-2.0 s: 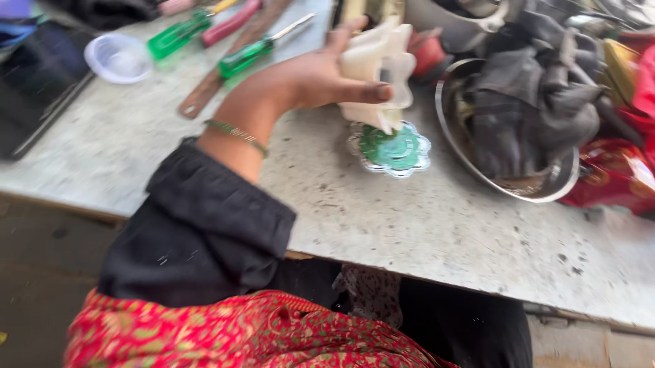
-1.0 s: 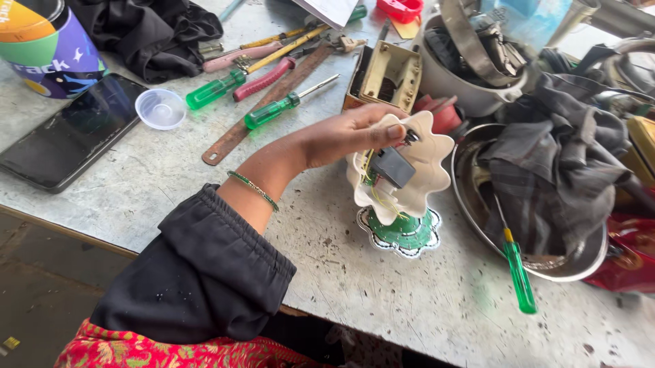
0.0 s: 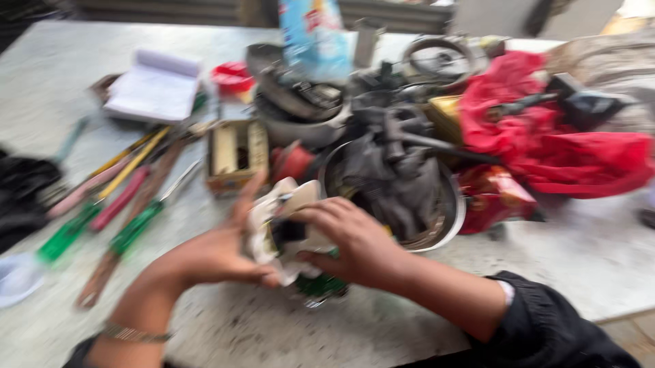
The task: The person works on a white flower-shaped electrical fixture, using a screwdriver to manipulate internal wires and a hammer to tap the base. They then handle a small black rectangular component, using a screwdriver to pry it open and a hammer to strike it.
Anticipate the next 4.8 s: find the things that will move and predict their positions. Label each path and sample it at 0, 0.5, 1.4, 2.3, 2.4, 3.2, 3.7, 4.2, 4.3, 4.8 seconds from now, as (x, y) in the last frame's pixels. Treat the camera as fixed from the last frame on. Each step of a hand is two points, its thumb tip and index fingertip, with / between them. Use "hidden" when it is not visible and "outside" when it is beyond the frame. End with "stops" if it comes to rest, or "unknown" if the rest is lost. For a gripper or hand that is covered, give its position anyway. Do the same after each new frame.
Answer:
white flower-shaped lamp housing: (290, 230) (305, 231) (288, 191) (297, 192) (314, 196) (323, 199) (326, 196) (306, 205) (302, 208) (300, 244)
small black rectangular component: (290, 231) (315, 233) (355, 245) hidden hidden (361, 256) (361, 256) hidden hidden hidden
small green circuit board with wires: hidden hidden (291, 200) hidden hidden hidden hidden hidden hidden (301, 246)
left hand: (276, 283)/(260, 168) (306, 276)/(302, 183) (289, 226)/(251, 154) (294, 240)/(271, 166) (298, 242)/(284, 175) (282, 206)/(266, 192) (275, 199)/(264, 188) (273, 209)/(276, 176) (283, 230)/(276, 177) (282, 259)/(305, 198)
right hand: (304, 261)/(296, 216) (313, 247)/(319, 216) (342, 262)/(338, 226) (332, 267)/(331, 214) (329, 265)/(330, 207) (347, 220)/(335, 212) (342, 224)/(332, 218) (333, 251)/(327, 236) (332, 258)/(323, 240) (315, 297)/(304, 252)

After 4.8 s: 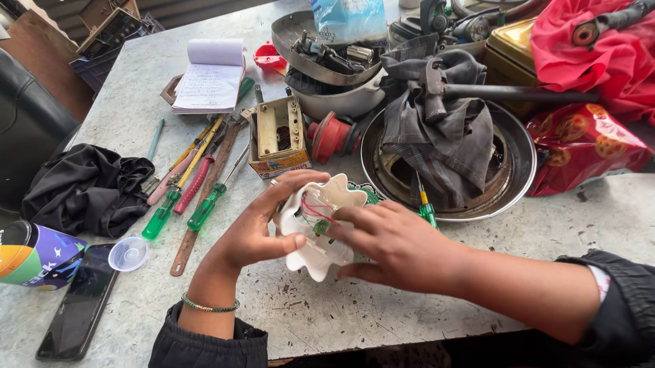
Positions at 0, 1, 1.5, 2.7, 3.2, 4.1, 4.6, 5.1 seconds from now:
white flower-shaped lamp housing: (319, 225) (316, 223) (318, 221) (317, 220) (316, 204) (317, 211) (319, 211) (326, 213)
left hand: (301, 242)/(321, 178) (312, 234)/(316, 177) (310, 242)/(320, 176) (304, 225)/(319, 174) (282, 181)/(312, 164) (291, 188)/(314, 170) (287, 190)/(315, 172) (296, 198)/(316, 170)
right hand: (343, 275)/(327, 231) (336, 248)/(328, 197) (346, 266)/(341, 250) (315, 246)/(319, 217) (314, 209)/(311, 187) (306, 216)/(324, 211) (303, 217)/(309, 194) (316, 204)/(310, 185)

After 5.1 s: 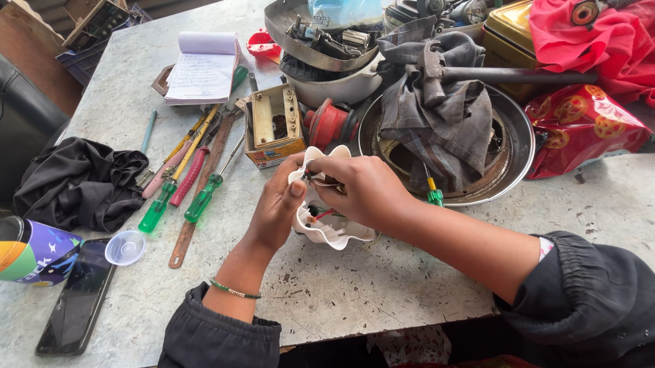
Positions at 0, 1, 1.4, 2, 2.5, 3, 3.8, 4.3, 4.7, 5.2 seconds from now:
white flower-shaped lamp housing: (327, 199) (354, 198) (335, 200) (321, 195) (308, 201) (312, 199) (298, 211) (308, 197) (321, 212) (320, 212)
green screwdriver with yellow collar: (435, 195) (435, 195) (435, 195) (435, 195) (435, 195) (435, 195) (437, 197) (410, 176) (436, 181) (390, 227)
small green circuit board with wires: hidden hidden hidden (330, 200) (320, 214) (320, 216) (314, 217) hidden hidden hidden
left hand: (297, 184)/(316, 157) (355, 242)/(332, 170) (343, 249)/(322, 154) (307, 222)/(305, 147) (276, 175)/(299, 155) (282, 171)/(278, 182) (282, 192)/(291, 167) (305, 205)/(297, 142) (333, 253)/(334, 172) (349, 248)/(326, 181)
right hand: (317, 190)/(310, 171) (377, 145)/(367, 141) (381, 150)/(360, 142) (365, 172)/(350, 168) (375, 180)/(368, 170) (364, 184)/(350, 169) (447, 216)/(466, 193) (429, 197)/(408, 159) (460, 194)/(463, 153) (418, 243)/(425, 206)

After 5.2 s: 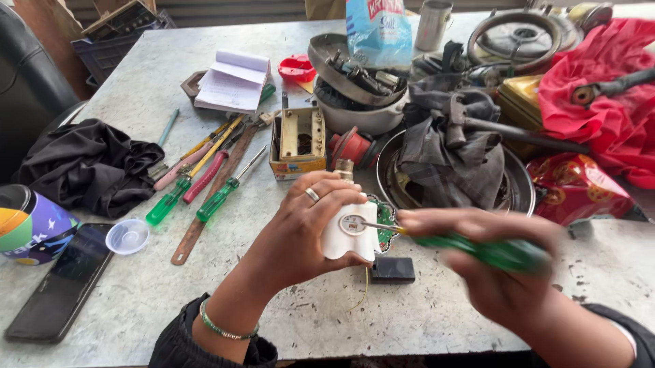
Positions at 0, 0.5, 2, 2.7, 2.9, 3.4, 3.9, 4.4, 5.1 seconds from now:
white flower-shaped lamp housing: (350, 225) (341, 207) (324, 212) (336, 218) (342, 215) (338, 218) (335, 218) (336, 215) (324, 191)
green screwdriver with yellow collar: (445, 240) (415, 215) (434, 201) stops
small green circuit board with wires: hidden hidden (333, 210) (337, 227) (346, 223) (340, 224) (331, 229) (335, 232) (356, 224)
left hand: (373, 263)/(361, 197) (358, 242)/(344, 185) (322, 210)/(309, 173) (332, 220)/(331, 174) (327, 216)/(335, 174) (332, 229)/(328, 176) (330, 223)/(331, 177) (331, 215)/(332, 174) (305, 201)/(306, 155)
right hand: (460, 260)/(472, 228) (433, 237)/(437, 209) (364, 215)/(366, 213) (350, 269)/(346, 227) (357, 266)/(361, 227) (354, 270)/(364, 232) (343, 270)/(360, 252) (340, 266)/(363, 256) (365, 233)/(388, 231)

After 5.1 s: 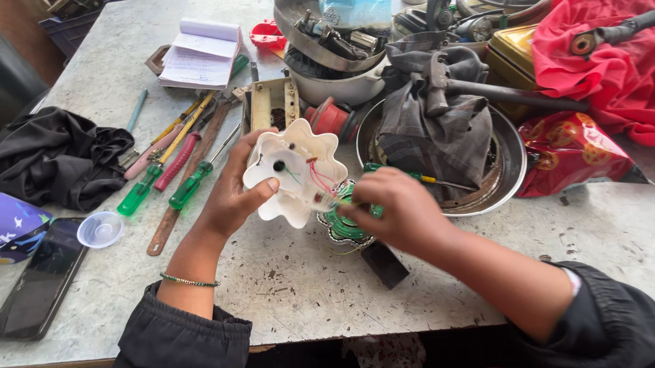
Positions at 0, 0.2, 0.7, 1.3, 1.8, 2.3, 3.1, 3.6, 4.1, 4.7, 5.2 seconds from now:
white flower-shaped lamp housing: (295, 172) (284, 175) (290, 195) (258, 192) (283, 234) (288, 185) (307, 180) (301, 181) (294, 186) (297, 206) (316, 214)
red-handled pliers: (175, 151) (175, 151) (175, 151) (175, 151) (175, 151) (175, 151) (175, 151) (175, 151) (181, 140) (198, 85) (404, 147)
small green circuit board with wires: (334, 203) (343, 180) (348, 182) (344, 210) hidden hidden (319, 232) stops
left hand: (273, 184)/(273, 134) (265, 183)/(260, 126) (279, 185)/(278, 138) (248, 169)/(255, 151) (285, 215)/(288, 188) (259, 166)/(256, 142) (255, 157)/(277, 152) (190, 159)/(178, 156) (185, 151)/(169, 155) (185, 126)/(178, 134) (291, 202)/(294, 176)
right hand: (341, 214)/(366, 210) (354, 196)/(366, 192) (378, 184)/(354, 151) (340, 214)/(346, 206) (350, 192)/(337, 177) (348, 184)/(338, 172) (362, 171)/(355, 166) (352, 191)/(348, 178) (345, 201)/(344, 182) (339, 209)/(335, 182) (363, 210)/(361, 187)

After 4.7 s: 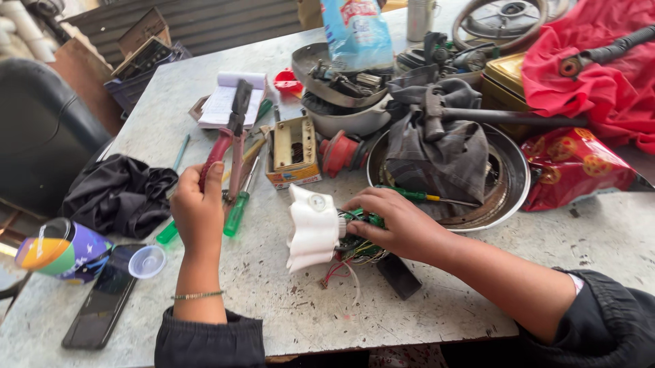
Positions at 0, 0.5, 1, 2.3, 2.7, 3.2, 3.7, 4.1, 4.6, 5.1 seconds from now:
white flower-shaped lamp housing: (313, 228) (326, 232) (323, 214) (259, 166) (283, 169) (282, 169) (281, 168) (280, 169) (273, 171) (284, 180)
red-handled pliers: (231, 133) (389, 169) (412, 107) (346, 166) (368, 180) (365, 190) (362, 192) (361, 186) (353, 184) (360, 184)
left hand: (221, 165)/(216, 172) (302, 221)/(308, 201) (326, 242)/(312, 221) (255, 191)/(253, 159) (283, 197)/(285, 174) (281, 204)/(282, 177) (276, 193)/(286, 175) (274, 194)/(283, 175) (261, 194)/(272, 170) (280, 205)/(288, 180)
right hand: (350, 230)/(346, 206) (366, 228)/(365, 209) (419, 148)/(415, 163) (360, 224)/(355, 211) (372, 202)/(366, 186) (382, 206)/(368, 186) (377, 202)/(384, 184) (384, 236)/(376, 184) (375, 236)/(370, 185) (381, 226)/(380, 165)

